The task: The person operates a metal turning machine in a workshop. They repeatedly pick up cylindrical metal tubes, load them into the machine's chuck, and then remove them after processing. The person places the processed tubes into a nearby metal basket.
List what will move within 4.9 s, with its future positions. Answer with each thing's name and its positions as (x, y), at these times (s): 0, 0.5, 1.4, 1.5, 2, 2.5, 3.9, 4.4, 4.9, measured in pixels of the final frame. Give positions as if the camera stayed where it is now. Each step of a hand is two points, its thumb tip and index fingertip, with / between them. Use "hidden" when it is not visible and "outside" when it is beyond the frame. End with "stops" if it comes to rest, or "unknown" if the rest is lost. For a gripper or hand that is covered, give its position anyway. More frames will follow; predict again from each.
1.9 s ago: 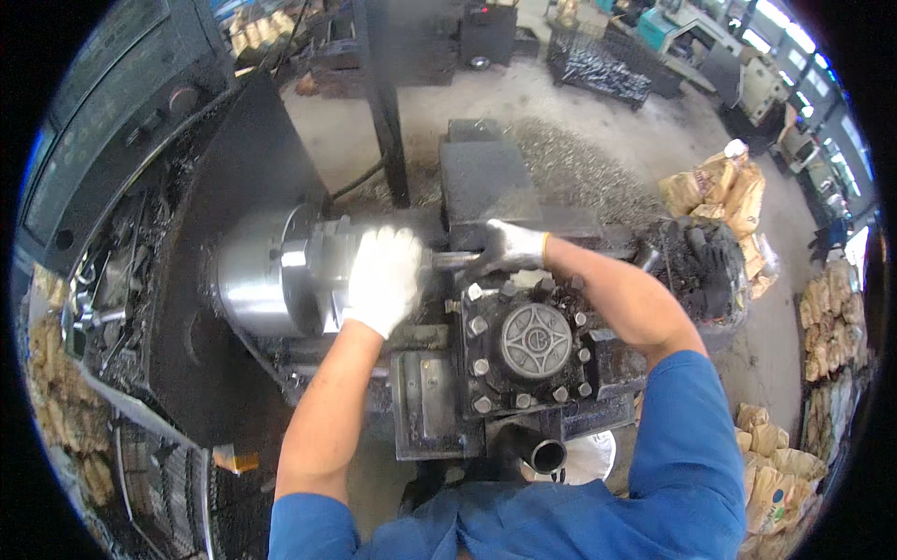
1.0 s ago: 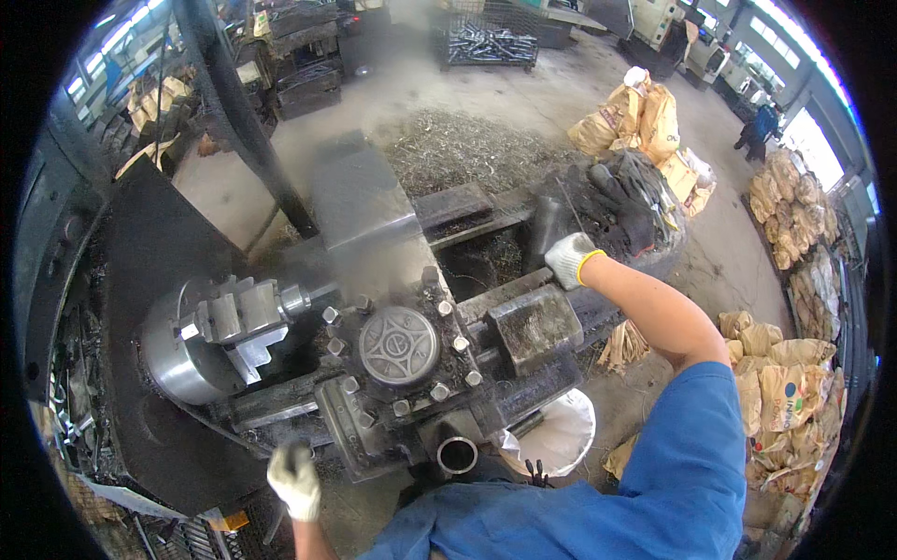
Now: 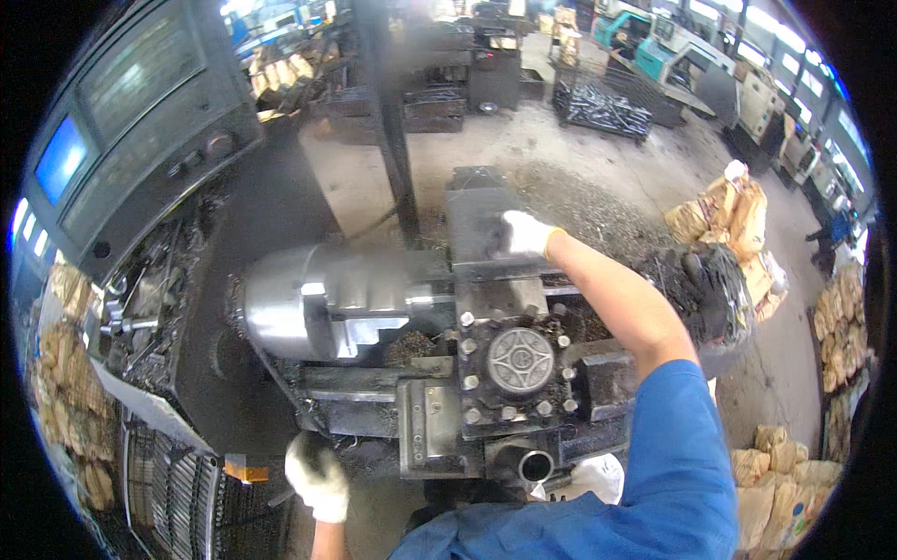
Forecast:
steel tube: (440, 294) (453, 293) (660, 453) (621, 490) hidden hidden hidden hidden hidden
steel tube: (521, 463) (521, 463) (521, 463) (521, 463) (517, 461) (462, 291) (421, 295) hidden hidden
left hand: (322, 452)/(299, 435) (428, 320)/(428, 284) (420, 308)/(418, 276) (413, 297)/(409, 271) (358, 268)/(341, 242) (271, 477)/(281, 472) (206, 207)/(174, 171) (391, 553)/(386, 555) outside
right hand: (488, 255)/(476, 227) (472, 307)/(479, 303) (633, 470)/(634, 474) (632, 476)/(642, 475) (533, 480)/(541, 435) (517, 302)/(513, 287) (544, 476)/(542, 473) (548, 467)/(550, 473) (402, 484)/(405, 480)

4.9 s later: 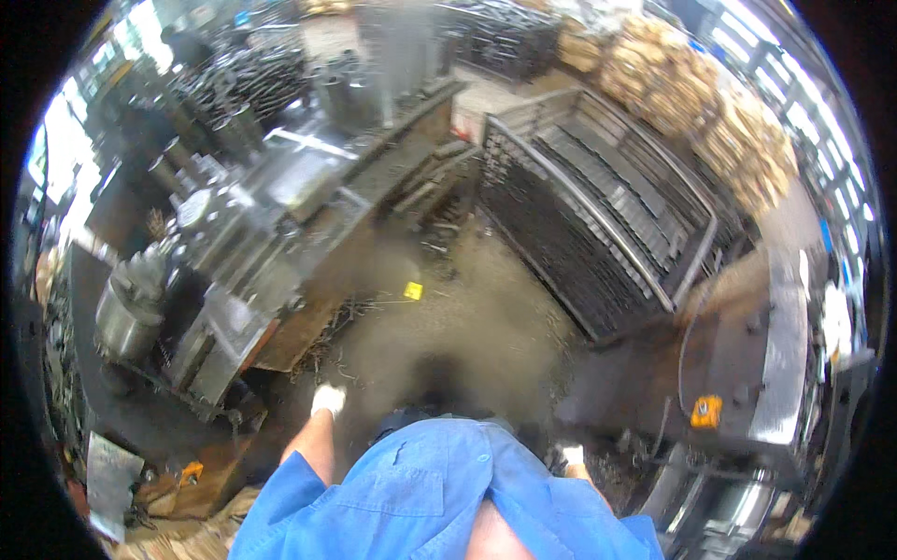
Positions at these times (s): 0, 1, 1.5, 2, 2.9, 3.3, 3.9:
steel tube: hidden (176, 158) (176, 158) (176, 158) (183, 155) (160, 177) (190, 230)
left hand: (343, 386)/(333, 388) (215, 513)/(216, 523) (224, 462)/(228, 462) (182, 297)/(160, 282) (174, 274)/(153, 254) (243, 425)/(240, 428) (226, 514)/(232, 509)
right hand: (553, 449)/(553, 451) (336, 135)/(329, 129) (202, 164)/(200, 169) (178, 241)/(175, 250) (177, 156)/(174, 137) (191, 167)/(187, 151) (222, 211)/(208, 213)

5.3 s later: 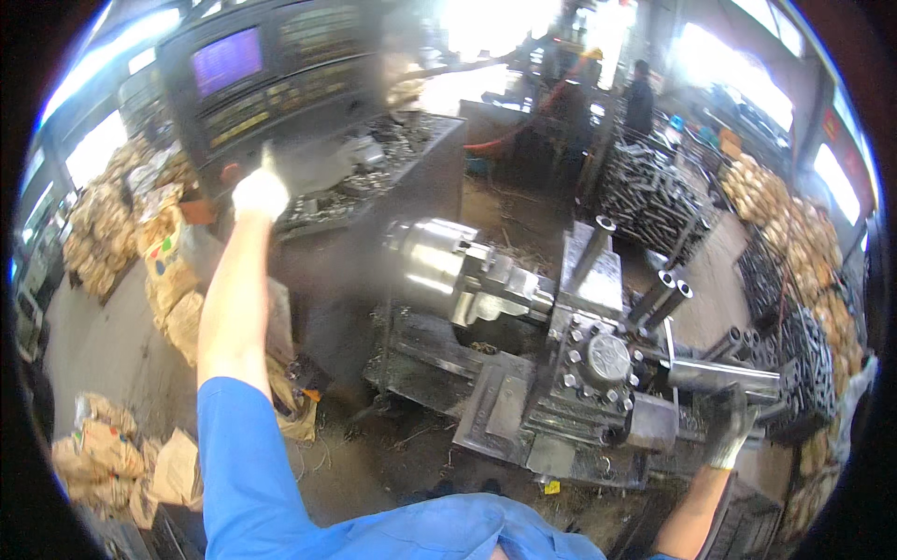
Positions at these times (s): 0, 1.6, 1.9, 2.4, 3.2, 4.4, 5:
steel tube: (723, 379) outside hidden hidden hidden hidden hidden
left hand: (277, 174)/(260, 144) outside outside unknown
right hand: (728, 394)/(732, 380) outside outside unknown

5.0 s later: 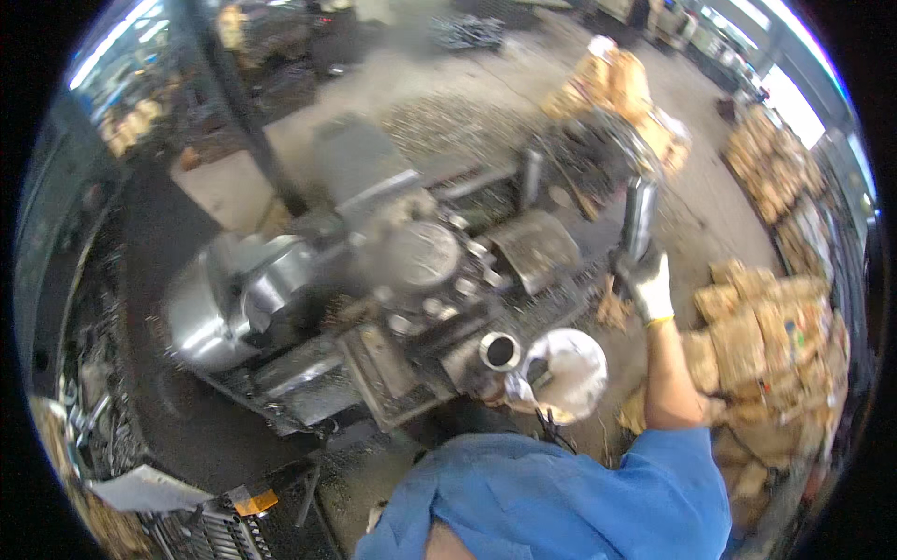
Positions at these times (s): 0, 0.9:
steel tube: (492, 357) (353, 224)
right hand: (612, 257)/(622, 243) (435, 223)/(400, 177)

